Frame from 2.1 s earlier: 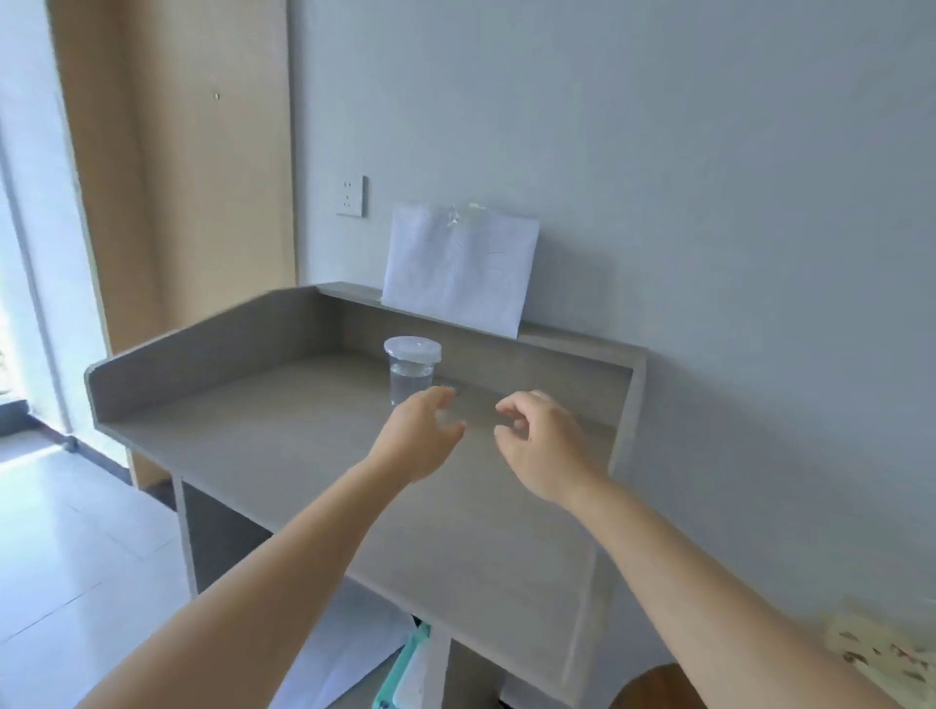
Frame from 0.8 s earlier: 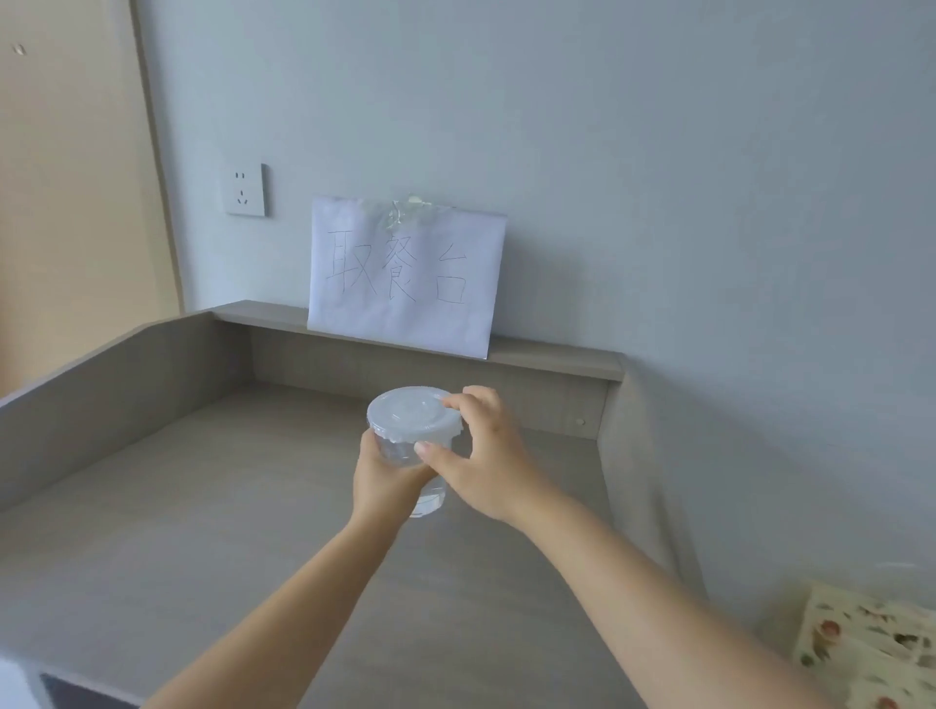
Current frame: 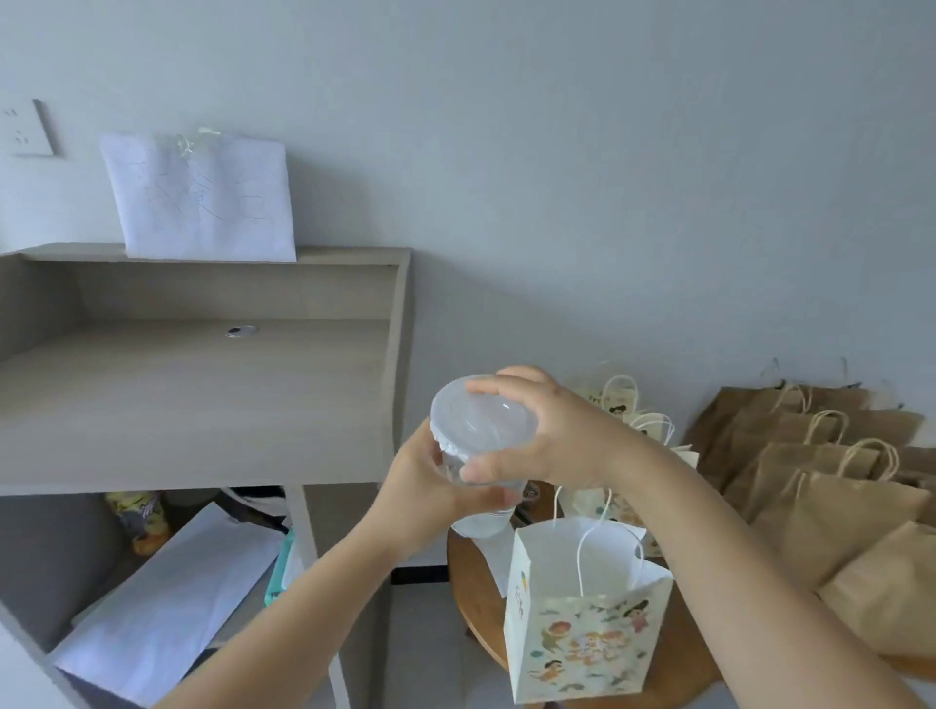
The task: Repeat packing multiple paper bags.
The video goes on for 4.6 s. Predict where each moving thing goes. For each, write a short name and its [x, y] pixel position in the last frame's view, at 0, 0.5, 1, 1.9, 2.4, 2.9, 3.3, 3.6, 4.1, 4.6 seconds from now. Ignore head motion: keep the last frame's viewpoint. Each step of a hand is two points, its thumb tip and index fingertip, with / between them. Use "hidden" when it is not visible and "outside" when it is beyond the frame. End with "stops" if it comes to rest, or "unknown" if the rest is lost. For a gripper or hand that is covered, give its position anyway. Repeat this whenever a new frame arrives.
clear plastic cup with lid: [481, 450] [653, 504] [616, 469] hidden hidden [585, 606] stops
cream cartoon-print paper bag: [582, 614] [589, 606] [589, 593] [596, 614] [582, 595] [579, 612] stops
white paper napkin: [496, 556] [496, 556] [496, 556] [496, 556] [496, 556] [496, 556] [496, 556] [507, 548] [508, 522] [544, 443]
wrapped black straw: hidden hidden [533, 528] [533, 528] [533, 528] [533, 528] [533, 528] [535, 540] [526, 502] [552, 433]
left hand: [520, 502]/[493, 424] [549, 539]/[570, 534] [608, 610]/[557, 524] [595, 615]/[546, 529] [555, 534]/[534, 516] [490, 526]/[499, 532] [505, 559]/[491, 571] [509, 556]/[504, 560] [497, 525]/[495, 520] [552, 438]/[548, 435]
right hand: [453, 473]/[457, 377] [631, 519]/[649, 443] [600, 481]/[634, 430] [586, 653]/[560, 581] [589, 512]/[600, 512] [556, 513]/[557, 517] [546, 560]/[550, 562] [546, 572]/[554, 578] [538, 532]/[540, 530] [552, 450]/[553, 453]

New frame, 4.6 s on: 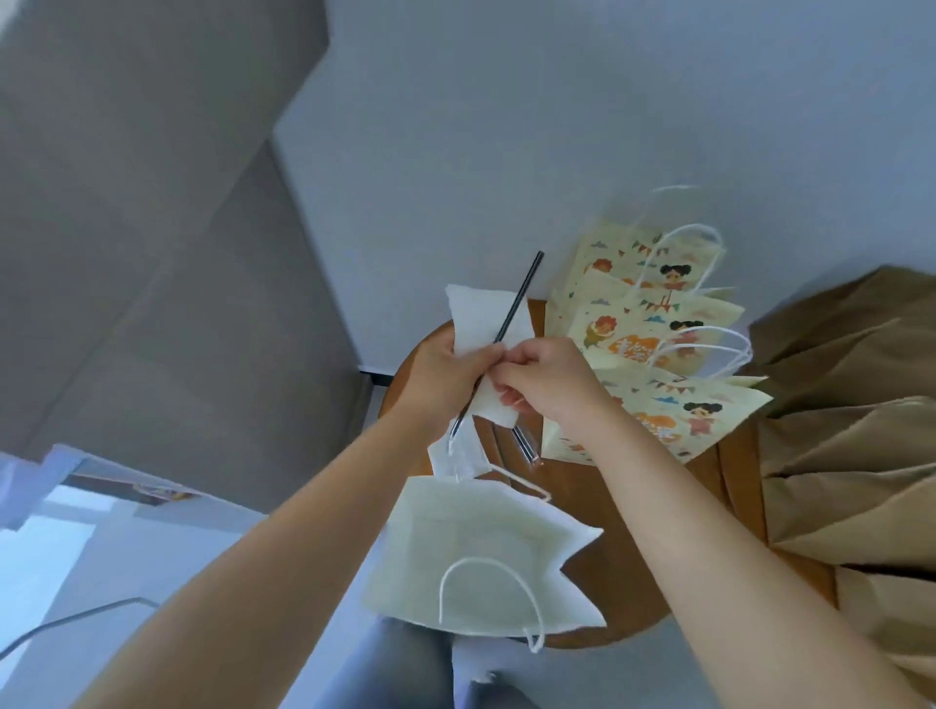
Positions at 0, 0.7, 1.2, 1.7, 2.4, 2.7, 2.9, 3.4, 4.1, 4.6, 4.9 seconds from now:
cream cartoon-print paper bag: [480, 558] [480, 558] [482, 584] [477, 582] [479, 552] stops
white paper napkin: [487, 348] [663, 420] [446, 526] [435, 501] stops
wrapped black straw: [496, 345] [684, 382] [460, 478] [423, 515] stops
red paper clip: hidden hidden hidden hidden hidden hidden hidden hidden [504, 362] [491, 356] [518, 406]
left hand: [501, 345]/[499, 335] [494, 430]/[502, 414] [426, 605]/[408, 504] [420, 538]/[393, 466] [467, 366]/[466, 375] [472, 361]/[472, 374] [472, 366]/[474, 379] [463, 372]/[463, 383] [468, 373]/[469, 380] [492, 345]/[495, 355] [474, 412]/[495, 391]
right hand: [493, 368]/[492, 374] [712, 423]/[781, 490] [453, 539]/[452, 522] [468, 484]/[465, 491] [510, 357]/[504, 369] [512, 351]/[508, 357] [502, 351]/[503, 361] [499, 361]/[499, 368] [506, 360]/[507, 365] [494, 351]/[494, 361] [535, 405]/[528, 416]

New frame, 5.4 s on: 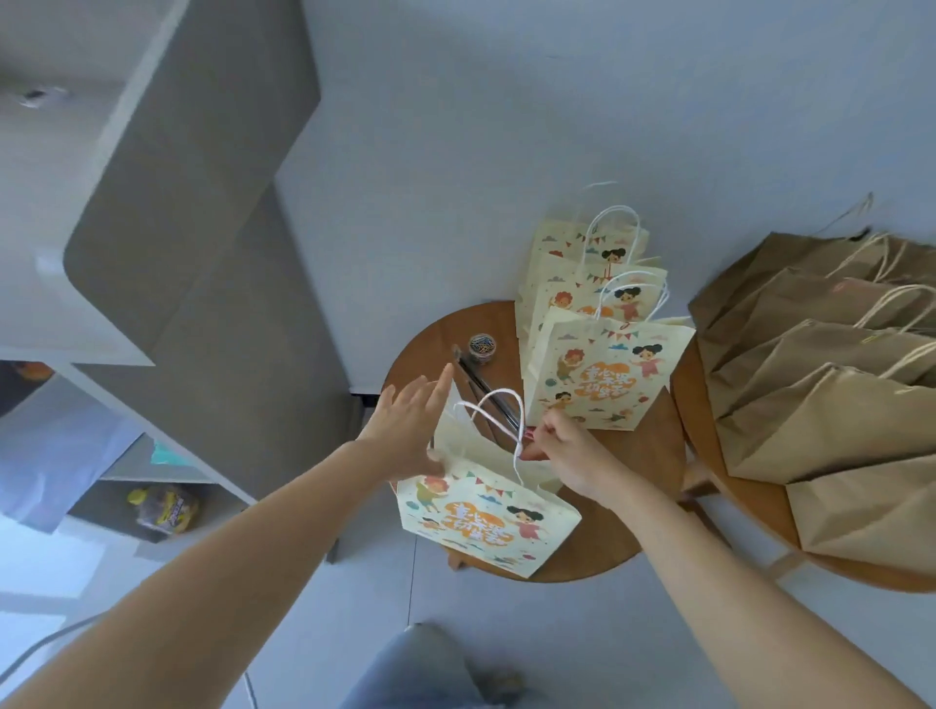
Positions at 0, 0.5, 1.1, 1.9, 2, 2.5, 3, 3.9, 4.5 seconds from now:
red paper clip: [528, 436] [547, 460] hidden hidden hidden hidden hidden hidden [611, 425]
left hand: [451, 468]/[448, 361] [489, 458]/[475, 445] [488, 442]/[481, 437] [485, 442]/[477, 439] [485, 443]/[480, 440] [487, 444]/[483, 440] [495, 445]/[486, 445] [497, 438]/[483, 442] [486, 432]/[479, 426]
right hand: [535, 424]/[539, 443] [543, 447]/[545, 463] [500, 438]/[504, 449] [491, 436]/[485, 432] [493, 432]/[485, 419] [494, 446]/[488, 447] [494, 436]/[483, 433] [487, 435]/[482, 432] [486, 461]/[489, 435]

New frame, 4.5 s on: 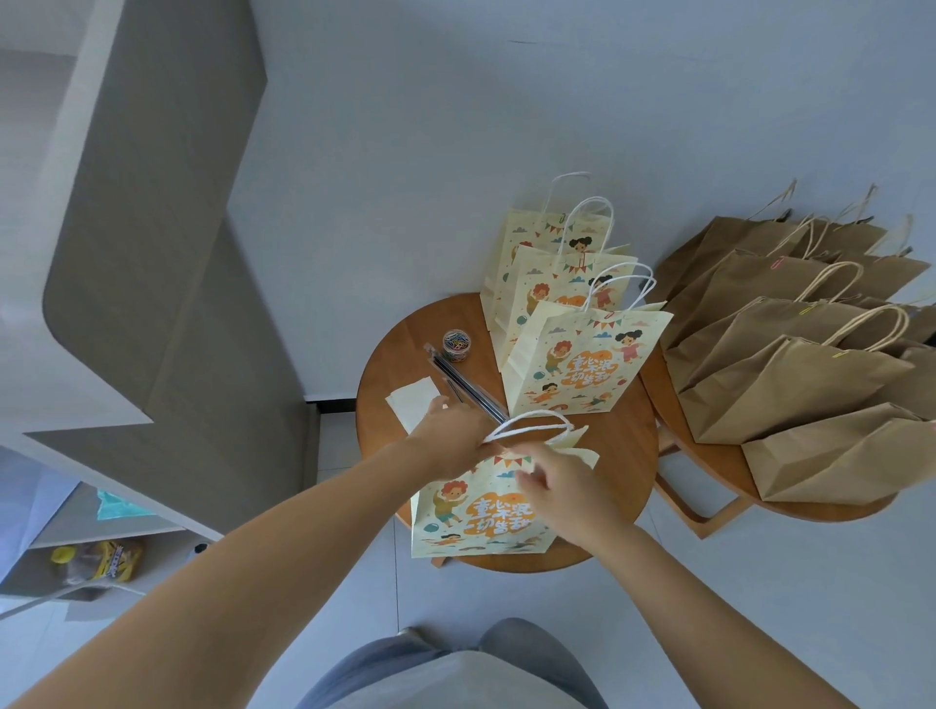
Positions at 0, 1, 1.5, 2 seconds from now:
cream cartoon-print paper bag: [490, 500] [595, 463] [630, 419] [640, 423]
left hand: [502, 438]/[489, 432] [553, 435]/[550, 408] [589, 389]/[583, 382] [581, 406]/[565, 381]
right hand: [512, 469]/[507, 441] [642, 420]/[655, 438] [667, 386]/[662, 399] [676, 382]/[667, 382]

